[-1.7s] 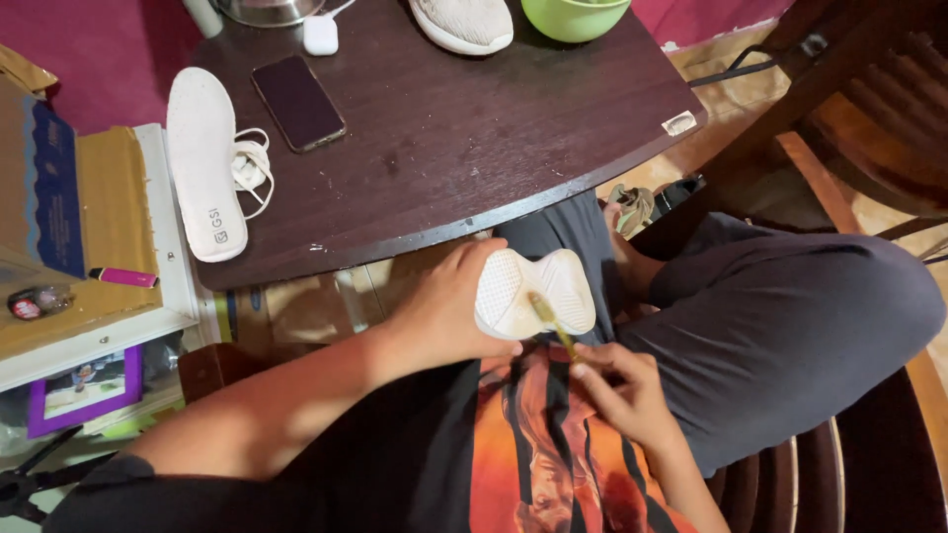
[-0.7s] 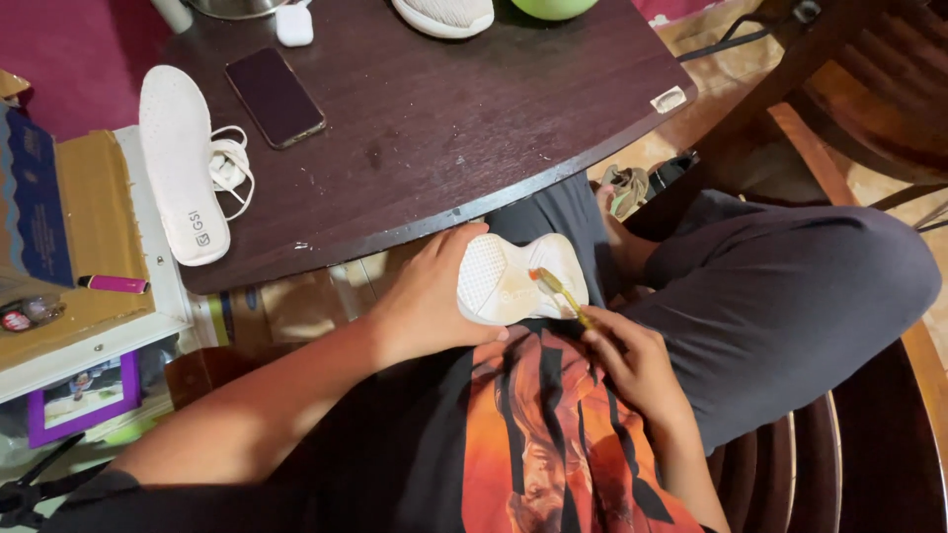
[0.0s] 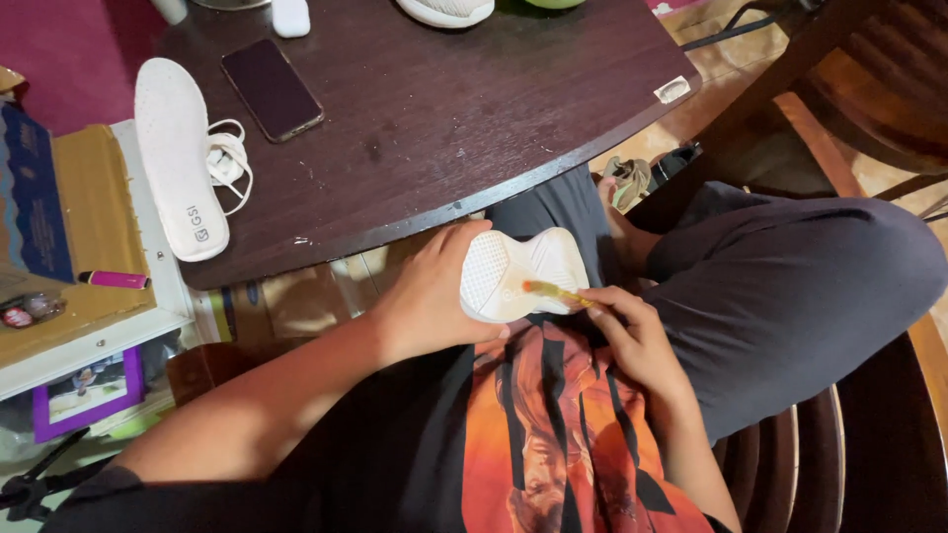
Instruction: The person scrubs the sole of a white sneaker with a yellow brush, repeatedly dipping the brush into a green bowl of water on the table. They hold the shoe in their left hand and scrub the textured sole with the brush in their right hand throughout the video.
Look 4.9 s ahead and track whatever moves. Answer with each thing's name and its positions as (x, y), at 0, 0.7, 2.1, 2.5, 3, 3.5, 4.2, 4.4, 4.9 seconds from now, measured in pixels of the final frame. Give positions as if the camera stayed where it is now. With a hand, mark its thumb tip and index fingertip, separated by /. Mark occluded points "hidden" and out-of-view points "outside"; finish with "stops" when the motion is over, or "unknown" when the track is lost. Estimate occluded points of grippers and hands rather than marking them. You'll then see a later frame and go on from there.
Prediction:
white sneaker: (521, 275) (526, 274) (532, 290) (531, 297) stops
yellow toothbrush: (566, 296) (540, 302) (538, 309) (562, 283) (564, 287) (558, 292) (573, 296) (551, 319) (566, 329)
left hand: (504, 336)/(486, 225) (498, 337)/(487, 224) (510, 360)/(510, 244) (512, 367)/(522, 256) (515, 364)/(520, 253) (515, 367)/(522, 254) (536, 371)/(528, 261) (528, 367)/(532, 260) (526, 365)/(529, 262)
right hand: (590, 311)/(576, 294) (560, 313)/(549, 305) (554, 337)/(545, 325) (576, 319)/(566, 311) (576, 319)/(566, 308) (574, 325)/(564, 310) (590, 326)/(580, 309) (584, 344)/(568, 333) (610, 348)/(584, 331)

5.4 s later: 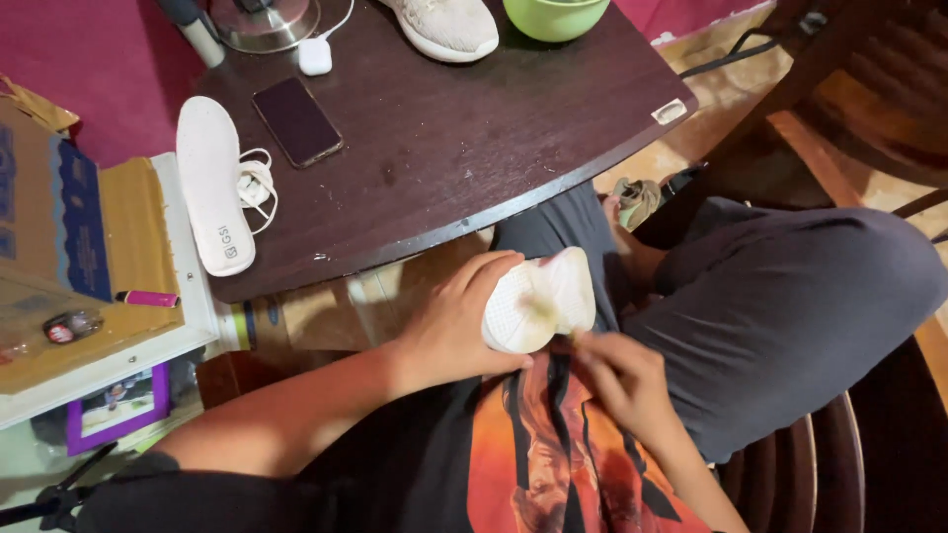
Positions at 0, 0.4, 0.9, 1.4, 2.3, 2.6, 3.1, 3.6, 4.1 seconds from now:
yellow toothbrush: (563, 327) (571, 318) (570, 310) (582, 296) (564, 314) (571, 308) (578, 308) (577, 319) (571, 327)
left hand: (529, 366)/(521, 259) (531, 376)/(525, 263) (524, 363)/(523, 260) (515, 353)/(522, 259) (512, 352)/(517, 261) (514, 355)/(523, 263) (514, 359)/(527, 261) (512, 353)/(523, 256) (511, 351)/(512, 252)
right hand: (586, 354)/(577, 339) (585, 348)/(580, 337) (589, 341)/(578, 339) (598, 324)/(591, 307) (573, 319)/(561, 317) (581, 308)/(567, 319) (589, 313)/(579, 310) (585, 322)/(579, 317) (578, 328)/(571, 321)

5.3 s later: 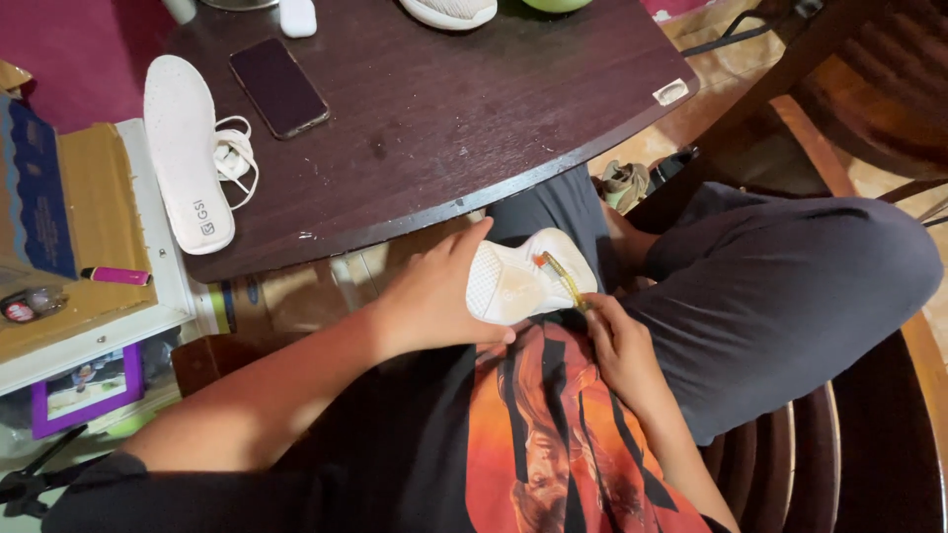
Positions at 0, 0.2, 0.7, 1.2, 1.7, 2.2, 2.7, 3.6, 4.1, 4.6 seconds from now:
yellow toothbrush: (572, 287) (557, 307) (550, 330) (551, 336) (565, 296) (570, 285) (565, 287) (561, 293) (548, 278) (560, 240)
left hand: (509, 345)/(486, 220) (518, 342)/(482, 230) (514, 361)/(484, 243) (519, 362)/(487, 244) (515, 364)/(502, 252) (521, 358)/(504, 238) (517, 362)/(509, 244) (517, 364)/(511, 245) (514, 356)/(503, 240) (509, 355)/(512, 237)
right hand: (592, 315)/(579, 294) (576, 336)/(562, 315) (585, 370)/(569, 355) (578, 372)/(555, 330) (585, 331)/(571, 308) (585, 318)/(575, 291) (579, 319)/(565, 296) (577, 326)/(565, 302) (581, 295)/(563, 276) (572, 237)/(562, 233)

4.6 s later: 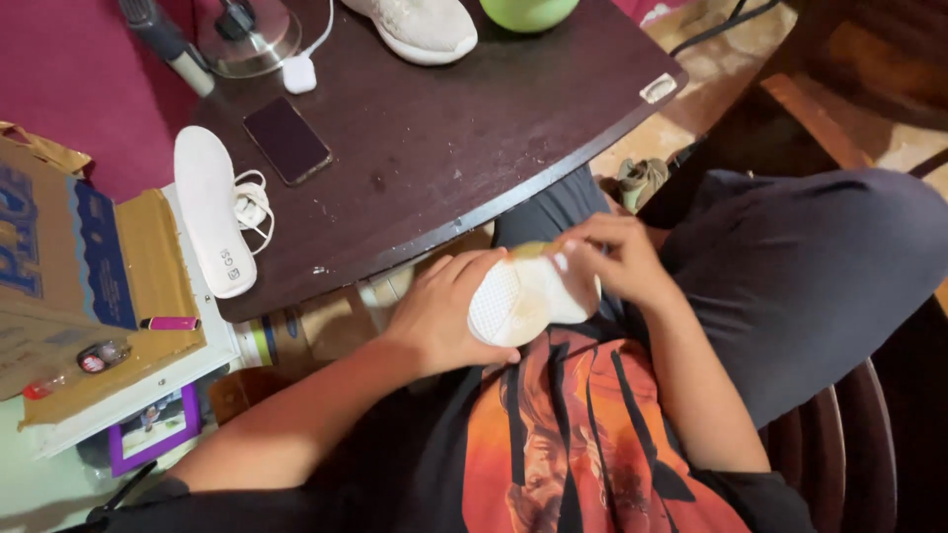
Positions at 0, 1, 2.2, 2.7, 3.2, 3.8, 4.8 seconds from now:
yellow toothbrush: (552, 247) (562, 253) (562, 267) (546, 298) (564, 277) (569, 266) (575, 252)
left hand: (511, 364)/(502, 251) (523, 370)/(514, 262) (514, 369)/(517, 267) (521, 374)/(516, 266) (515, 366)/(512, 261) (515, 361)/(509, 257) (509, 345)/(495, 246)
right hand: (564, 243)/(554, 241) (571, 252)/(567, 252) (562, 259)/(572, 266) (543, 302)/(563, 288) (559, 289)/(576, 271) (562, 269)/(579, 263) (576, 251)/(599, 260)

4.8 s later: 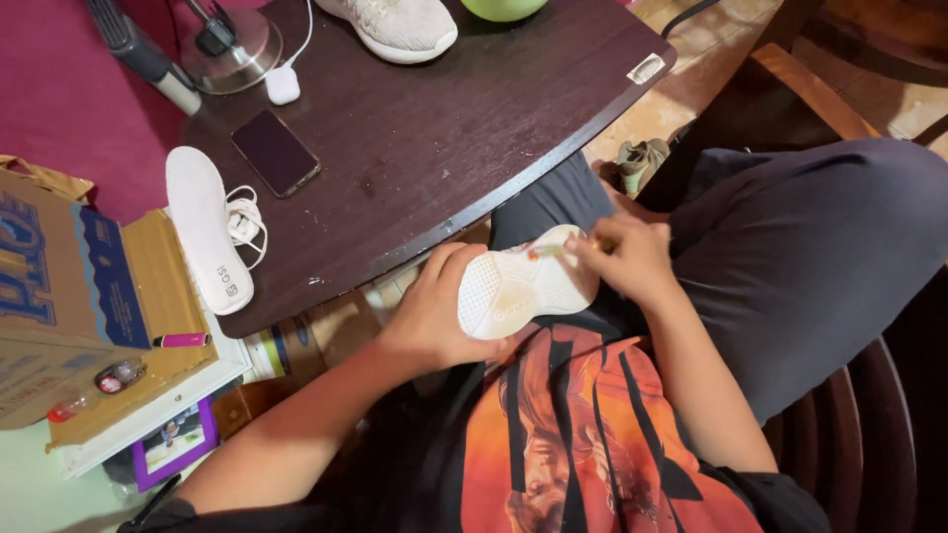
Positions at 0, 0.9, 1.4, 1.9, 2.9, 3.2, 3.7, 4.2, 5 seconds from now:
yellow toothbrush: (569, 247) (564, 263) (555, 274) (548, 277) (536, 310) (537, 312) (532, 317) (557, 289) (566, 308)
left hand: (503, 348)/(484, 249) (495, 355)/(484, 254) (497, 365)/(485, 266) (492, 368)/(480, 270) (517, 381)/(494, 258) (516, 381)/(495, 259) (512, 384)/(494, 262) (510, 380)/(493, 264) (518, 355)/(477, 238)
right hand: (569, 247)/(594, 254) (561, 264)/(569, 260) (553, 278)/(560, 275) (552, 276)/(560, 281) (563, 338)/(543, 317) (562, 340)/(544, 321) (550, 339)/(528, 321) (565, 309)/(550, 297) (600, 344)/(581, 307)

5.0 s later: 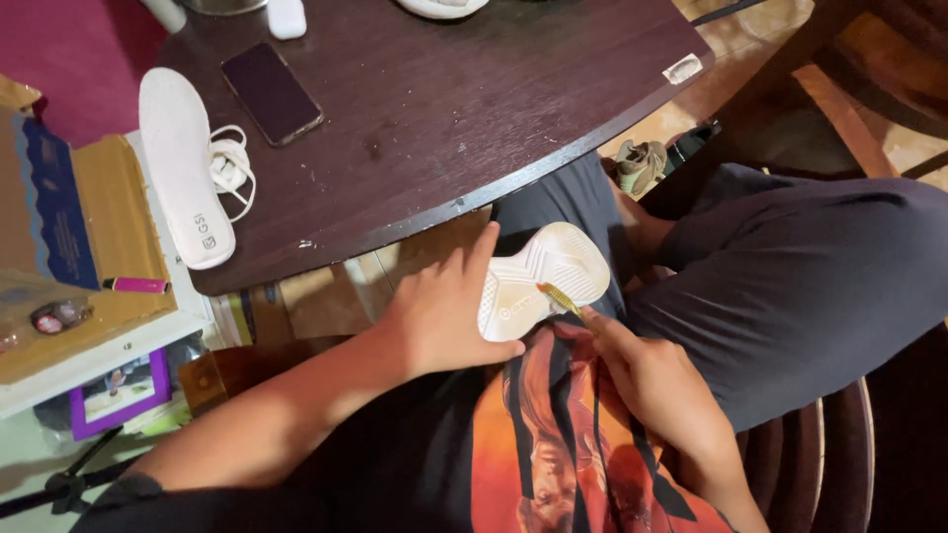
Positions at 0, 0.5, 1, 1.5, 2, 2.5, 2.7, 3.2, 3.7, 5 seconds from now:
white sneaker: (539, 281) (550, 288) (556, 290) (535, 266) (545, 272) (552, 285) (531, 248) (547, 269) (549, 289) (553, 283)
yellow toothbrush: (572, 306) (573, 291) (581, 294) (578, 290) (585, 286) (600, 274) (584, 278) (576, 298) (578, 315) (602, 297)
left hand: (522, 352)/(493, 222) (540, 359)/(527, 241) (545, 363)/(536, 248) (516, 318)/(485, 213) (540, 347)/(520, 238) (547, 373)/(583, 303) (533, 295)/(486, 198) (527, 341)/(511, 229) (522, 378)/(522, 252) (510, 376)/(504, 262)
right hand: (603, 348)/(588, 308) (594, 329)/(583, 291) (606, 333)/(594, 295) (601, 335)/(592, 302) (603, 328)/(593, 296) (616, 319)/(607, 287) (598, 319)/(588, 285) (591, 341)/(580, 297) (595, 360)/(578, 310) (615, 331)/(600, 303)

